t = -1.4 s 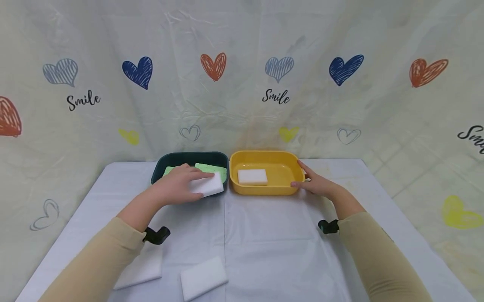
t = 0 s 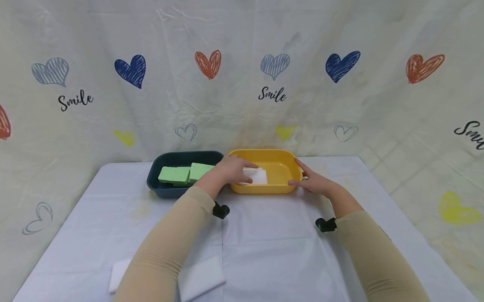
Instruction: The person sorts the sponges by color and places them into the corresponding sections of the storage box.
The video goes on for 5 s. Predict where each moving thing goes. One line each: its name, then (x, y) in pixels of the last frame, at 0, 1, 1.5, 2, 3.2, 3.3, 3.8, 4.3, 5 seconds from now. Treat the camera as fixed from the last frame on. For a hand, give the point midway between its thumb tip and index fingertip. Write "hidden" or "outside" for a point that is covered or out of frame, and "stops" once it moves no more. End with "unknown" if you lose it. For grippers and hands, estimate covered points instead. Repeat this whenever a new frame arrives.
white sponge: (202, 279) (202, 279) (202, 279) (202, 279) (204, 243) (204, 243) (202, 243) (202, 242) (222, 205)
left hand: (261, 175) (240, 194) (222, 237) (225, 272) (220, 246) (215, 245) (199, 247) (198, 244) (217, 210)

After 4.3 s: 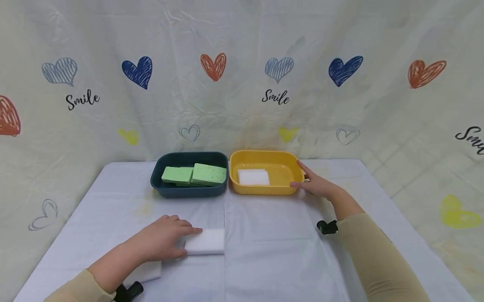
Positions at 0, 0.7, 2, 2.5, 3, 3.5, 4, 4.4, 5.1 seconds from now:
white sponge: (204, 242) (225, 205) (283, 174) (281, 176) stops
left hand: (200, 244) (220, 210) (279, 178) (280, 178) (278, 174) (261, 177) (222, 200) (186, 231) (163, 267)

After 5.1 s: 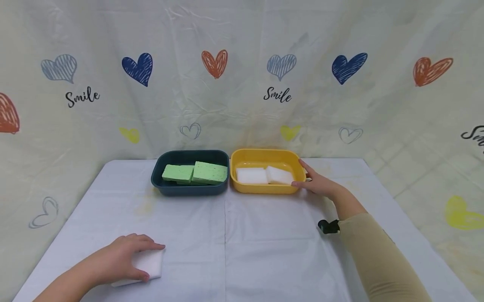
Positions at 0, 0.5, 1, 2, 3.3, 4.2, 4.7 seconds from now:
white sponge: (139, 267) (144, 258) (178, 238) (194, 227) (192, 227) (229, 193) (257, 164)
left hand: (163, 265) (168, 257) (199, 238) (204, 230) (185, 231) (222, 196) (251, 169)

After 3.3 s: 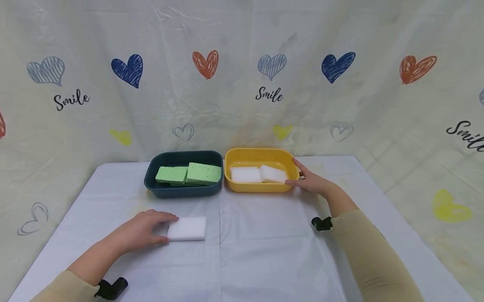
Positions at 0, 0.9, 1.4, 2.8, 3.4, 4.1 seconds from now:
white sponge: (186, 228) (223, 193) (250, 164) (245, 158) (247, 160) (247, 163)
left hand: (179, 232) (216, 197) (245, 168) (242, 161) stops

